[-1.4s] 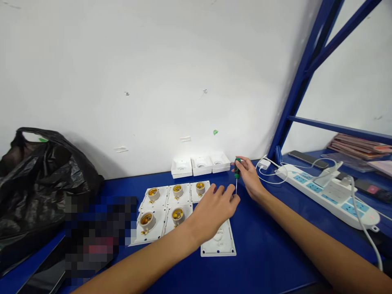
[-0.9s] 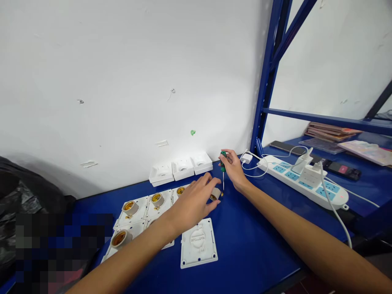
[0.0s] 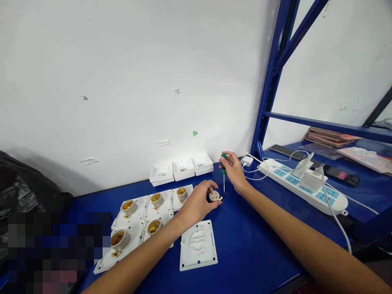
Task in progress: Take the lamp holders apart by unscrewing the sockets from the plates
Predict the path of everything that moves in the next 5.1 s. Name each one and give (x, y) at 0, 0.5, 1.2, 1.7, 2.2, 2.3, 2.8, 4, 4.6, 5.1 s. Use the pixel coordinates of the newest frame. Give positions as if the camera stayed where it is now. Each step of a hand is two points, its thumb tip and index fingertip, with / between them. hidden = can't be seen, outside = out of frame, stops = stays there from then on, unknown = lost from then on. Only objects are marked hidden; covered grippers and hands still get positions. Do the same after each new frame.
green and black screwdriver: (224, 169) (223, 170) (223, 170) (224, 170) (225, 171) (225, 170) (211, 178) (203, 178) stops
ceramic and brass lamp socket: (154, 228) (154, 228) (154, 228) (154, 228) (154, 228) (154, 228) (154, 228) (186, 233) (170, 229) (192, 235)
white square base plate: (198, 245) (198, 245) (198, 245) (198, 245) (198, 245) (198, 245) (199, 241) hidden hidden (142, 235)
white square base plate: (156, 234) (156, 234) (156, 234) (156, 234) (156, 234) (156, 234) (156, 234) (193, 239) (177, 235) (195, 241)
left hand: (220, 202)/(218, 190) (217, 204)/(217, 196) (220, 203)/(217, 195) (220, 207)/(221, 194) (213, 212)/(217, 191) (203, 217)/(210, 201) (197, 252)/(198, 245) (195, 239)/(192, 230) (180, 233)/(172, 232) (195, 263)/(193, 229)

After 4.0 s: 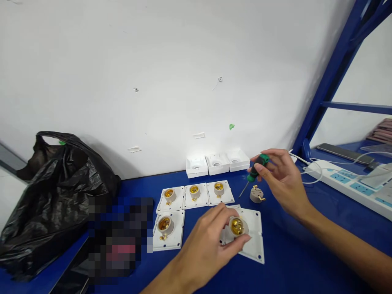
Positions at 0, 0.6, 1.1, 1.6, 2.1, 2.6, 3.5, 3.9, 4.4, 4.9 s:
green and black screwdriver: (254, 172) (254, 173) (254, 175) (251, 188) (247, 205) (247, 204) (245, 205) (244, 206) (251, 204) (238, 209)
ceramic and brass lamp socket: (236, 228) (218, 220) (239, 230) (238, 225) (237, 231) stops
white square base plate: (244, 235) (225, 228) (241, 237) (239, 233) (239, 239) (240, 240) stops
left hand: (245, 236)/(241, 226) (227, 226)/(218, 224) (242, 259)/(238, 224) (237, 258)/(237, 221) (245, 272)/(238, 222) (246, 276)/(236, 231) (247, 278)/(237, 227) (251, 269)/(241, 229) (247, 255)/(241, 233) (243, 247)/(242, 229)
right hand: (254, 166)/(261, 158) (253, 166)/(260, 157) (254, 167)/(260, 158) (251, 174)/(254, 165) (244, 205)/(247, 187) (243, 204)/(250, 186) (243, 207)/(246, 188) (242, 210)/(244, 191) (243, 197)/(253, 184) (238, 213)/(230, 197)

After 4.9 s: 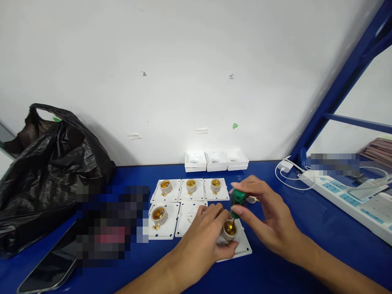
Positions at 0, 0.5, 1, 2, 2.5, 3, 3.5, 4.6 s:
green and black screwdriver: (237, 205) (242, 202) (237, 204) (240, 205) (241, 199) (245, 211) (240, 206) (238, 207)
ceramic and brass lamp socket: (230, 229) (230, 230) (229, 231) (229, 229) (229, 230) (229, 236) (232, 246) (233, 246)
white square base plate: (233, 238) (233, 237) (233, 238) (233, 237) (233, 237) (234, 244) (236, 254) (236, 255)
left hand: (233, 243)/(234, 226) (236, 253)/(232, 229) (235, 253)/(232, 227) (235, 254)/(231, 229) (233, 252)/(232, 229) (231, 257)/(235, 233) (235, 270)/(237, 239) (236, 273)/(235, 243)
right hand: (236, 209)/(231, 192) (240, 199)/(239, 180) (241, 205)/(228, 190) (251, 203)/(237, 191) (249, 191)/(240, 182) (255, 212)/(245, 200) (245, 210)/(238, 190) (240, 208)/(236, 189)

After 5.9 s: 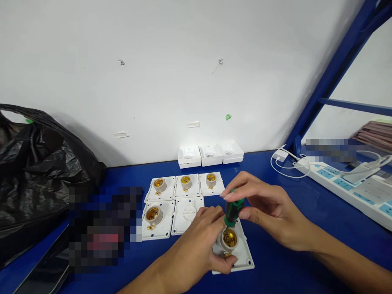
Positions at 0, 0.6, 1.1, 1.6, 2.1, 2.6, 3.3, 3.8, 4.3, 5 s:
green and black screwdriver: (232, 212) (231, 210) (230, 215) (230, 212) (233, 214) (234, 214) (233, 212) (233, 210) (237, 204) (235, 204)
left hand: (232, 264)/(241, 230) (236, 267)/(238, 227) (236, 254)/(235, 235) (239, 256)/(233, 238) (239, 258)/(233, 236) (239, 257)/(235, 235) (239, 258)/(231, 237) (240, 258)/(228, 238) (238, 256)/(225, 241) (238, 256)/(226, 241)
right hand: (238, 218)/(226, 203) (237, 215)/(222, 196) (240, 219)/(225, 203) (238, 213)/(224, 198) (246, 214)/(233, 198) (248, 216)/(231, 200) (247, 216)/(230, 199) (246, 209)/(229, 193) (245, 200)/(230, 186) (240, 200)/(227, 184)

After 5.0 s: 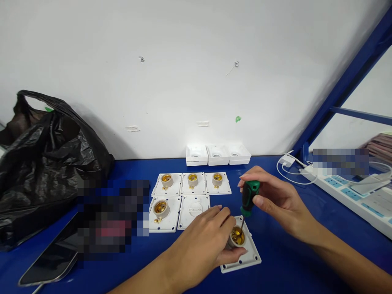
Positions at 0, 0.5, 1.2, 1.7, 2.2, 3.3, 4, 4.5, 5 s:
green and black screwdriver: (248, 201) (248, 201) (247, 202) (252, 210) (257, 211) (253, 209) (255, 204) (262, 179) (275, 154)
ceramic and brass lamp socket: (237, 238) (237, 237) (237, 237) (237, 237) (237, 236) (236, 235) (233, 232) (232, 222) (259, 204)
left hand: (243, 254)/(232, 238) (243, 254)/(232, 239) (243, 254)/(232, 239) (244, 253)/(235, 237) (244, 255)/(234, 237) (242, 252)/(235, 235) (237, 247)/(234, 230) (236, 233)/(233, 224) (264, 213)/(260, 205)
right hand: (253, 197)/(241, 181) (252, 197)/(242, 181) (252, 199)/(240, 183) (265, 208)/(247, 196) (272, 207)/(256, 202) (267, 215)/(248, 199) (262, 204)/(243, 186) (271, 165)/(261, 149) (285, 141)/(281, 137)

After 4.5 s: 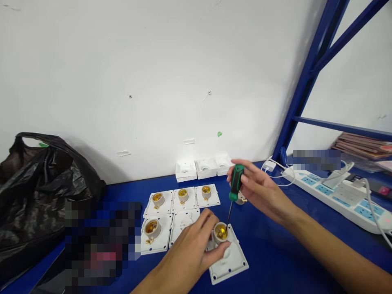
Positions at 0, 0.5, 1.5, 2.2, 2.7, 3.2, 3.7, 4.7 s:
green and black screwdriver: (235, 188) (252, 162) (247, 167) (246, 167) (246, 167) (257, 159) (251, 173) (251, 173)
ceramic and brass lamp socket: (220, 233) (244, 211) (242, 212) (248, 210) stops
left hand: (225, 243)/(221, 234) (248, 219)/(244, 212) (243, 216)/(248, 214) (241, 215)/(248, 205) (244, 217)/(253, 205) (241, 219)/(247, 211) (244, 240)/(252, 228) (251, 251)/(261, 240)
right hand: (239, 176)/(232, 162) (257, 151)/(256, 147) (249, 158)/(247, 154) (249, 158)/(247, 153) (249, 158)/(247, 153) (262, 146)/(259, 141) (247, 159)/(243, 151) (248, 159)/(243, 152)

